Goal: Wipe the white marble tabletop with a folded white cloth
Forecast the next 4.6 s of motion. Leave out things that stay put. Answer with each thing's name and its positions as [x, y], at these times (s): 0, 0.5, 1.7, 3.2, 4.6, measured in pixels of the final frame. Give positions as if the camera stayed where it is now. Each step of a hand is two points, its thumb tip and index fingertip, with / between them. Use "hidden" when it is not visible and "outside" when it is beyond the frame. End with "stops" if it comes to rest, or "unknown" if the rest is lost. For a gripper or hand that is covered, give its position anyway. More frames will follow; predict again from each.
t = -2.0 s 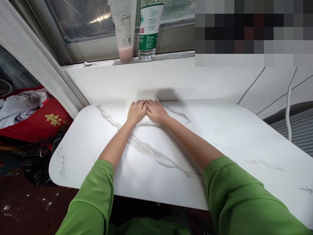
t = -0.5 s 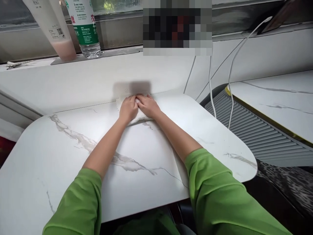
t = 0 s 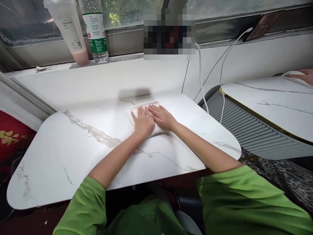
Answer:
folded white cloth: [149, 121] [195, 150] [175, 120] [179, 112] [146, 108]
left hand: [150, 115]/[146, 107] [204, 147]/[201, 128] [180, 117]/[174, 107] [183, 109]/[179, 101] [150, 104]/[147, 98]
right hand: [152, 115]/[146, 108] [204, 146]/[193, 132] [181, 116]/[173, 109] [183, 106]/[178, 100] [151, 102]/[146, 99]

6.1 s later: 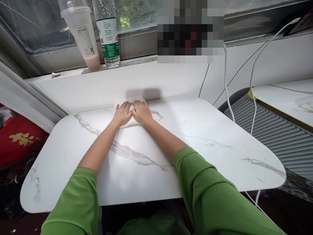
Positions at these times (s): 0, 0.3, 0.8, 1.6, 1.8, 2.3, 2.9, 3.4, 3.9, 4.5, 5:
folded white cloth: [131, 113] [133, 122] [128, 181] [103, 121] [103, 124] [96, 177] [82, 130] [78, 131] [47, 192] [71, 128] [70, 137]
left hand: [130, 111]/[131, 104] [131, 122]/[132, 112] [129, 181]/[129, 160] [101, 114]/[104, 111] [101, 117]/[104, 113] [93, 167]/[98, 152] [80, 124]/[86, 119] [76, 127]/[82, 122] [47, 179]/[57, 166] [68, 122]/[74, 117] [69, 130]/[73, 124]
right hand: [134, 109]/[131, 105] [135, 119]/[133, 112] [132, 182]/[126, 160] [102, 119]/[101, 115] [103, 122]/[102, 115] [93, 181]/[91, 162] [81, 128]/[81, 123] [77, 131]/[77, 124] [39, 199]/[48, 174] [66, 127]/[69, 119] [67, 136]/[69, 127]

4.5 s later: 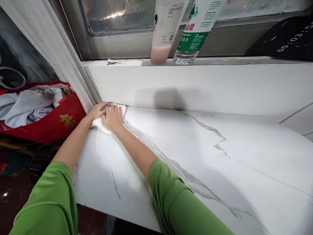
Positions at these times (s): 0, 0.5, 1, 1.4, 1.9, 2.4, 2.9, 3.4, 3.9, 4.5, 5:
folded white cloth: [108, 118] [107, 127] [118, 195] [122, 152] [142, 123] [170, 194] [187, 132] [214, 166] outside [298, 145] [280, 159]
left hand: [106, 111]/[111, 107] [109, 121]/[112, 115] [117, 182]/[123, 165] [118, 141]/[123, 132] [139, 115]/[143, 112] [177, 193]/[188, 170] [179, 124]/[182, 112] [220, 158]/[208, 140] outside outside/[295, 127] [301, 160]/[282, 140]
right hand: [104, 115]/[107, 108] [105, 126]/[107, 117] [114, 198]/[113, 171] [120, 146]/[115, 136] [148, 117]/[142, 112] [178, 187]/[170, 163] [192, 130]/[182, 119] [220, 162]/[204, 142] outside outside/[291, 126] [299, 154]/[276, 140]

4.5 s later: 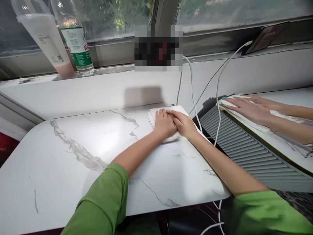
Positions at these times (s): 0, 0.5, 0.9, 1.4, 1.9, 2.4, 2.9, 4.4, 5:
folded white cloth: [169, 123] [160, 135] [147, 169] [130, 124] [127, 140] [119, 159] [106, 123] [77, 127] [49, 191]
left hand: [174, 121]/[168, 112] [163, 133]/[159, 122] [149, 165]/[146, 147] [128, 119]/[130, 113] [127, 139]/[130, 128] [118, 159]/[121, 144] [104, 115]/[108, 112] [73, 119]/[79, 117] [49, 182]/[57, 162]
right hand: [173, 118]/[164, 112] [163, 130]/[159, 123] [150, 166]/[144, 149] [131, 120]/[129, 113] [129, 139]/[130, 127] [118, 155]/[116, 137] [104, 119]/[106, 111] [75, 125]/[78, 117] [42, 192]/[51, 166]

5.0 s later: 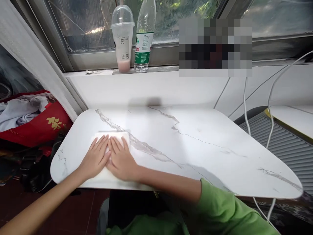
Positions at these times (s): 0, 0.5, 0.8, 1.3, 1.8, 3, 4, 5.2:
folded white cloth: [109, 159] [93, 149] [91, 121] [88, 133] [84, 170] [118, 149] [132, 117] [165, 127]
left hand: [110, 151]/[112, 138] [94, 142]/[97, 133] [91, 116]/[94, 112] [88, 128]/[91, 122] [84, 163]/[88, 148] [120, 144]/[118, 135] [129, 111]/[131, 108] [172, 125]/[170, 116]
right hand: [106, 158]/[108, 140] [93, 146]/[94, 133] [89, 121]/[93, 112] [87, 134]/[89, 122] [80, 171]/[83, 150] [119, 150]/[115, 136] [133, 114]/[132, 108] [171, 121]/[166, 115]

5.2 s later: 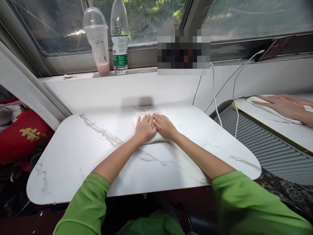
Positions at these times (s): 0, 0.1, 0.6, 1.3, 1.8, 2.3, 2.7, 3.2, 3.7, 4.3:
folded white cloth: [149, 127] [147, 121] [146, 119] [206, 137] [178, 111] [175, 152] [153, 130] [145, 118] [139, 169] [124, 122]
left hand: [154, 125]/[152, 117] [149, 118]/[148, 111] [149, 118]/[145, 111] [231, 145]/[216, 126] [191, 114]/[185, 105] [192, 168]/[184, 146] [157, 125]/[158, 118] [147, 117]/[147, 111] [139, 167]/[144, 155] [120, 117]/[125, 112]
right hand: [154, 121]/[149, 115] [149, 115]/[147, 110] [151, 115]/[148, 111] [215, 132]/[204, 122] [184, 107]/[179, 102] [181, 150]/[176, 133] [158, 123]/[154, 116] [149, 114]/[146, 110] [140, 166]/[133, 146] [125, 117]/[122, 112]

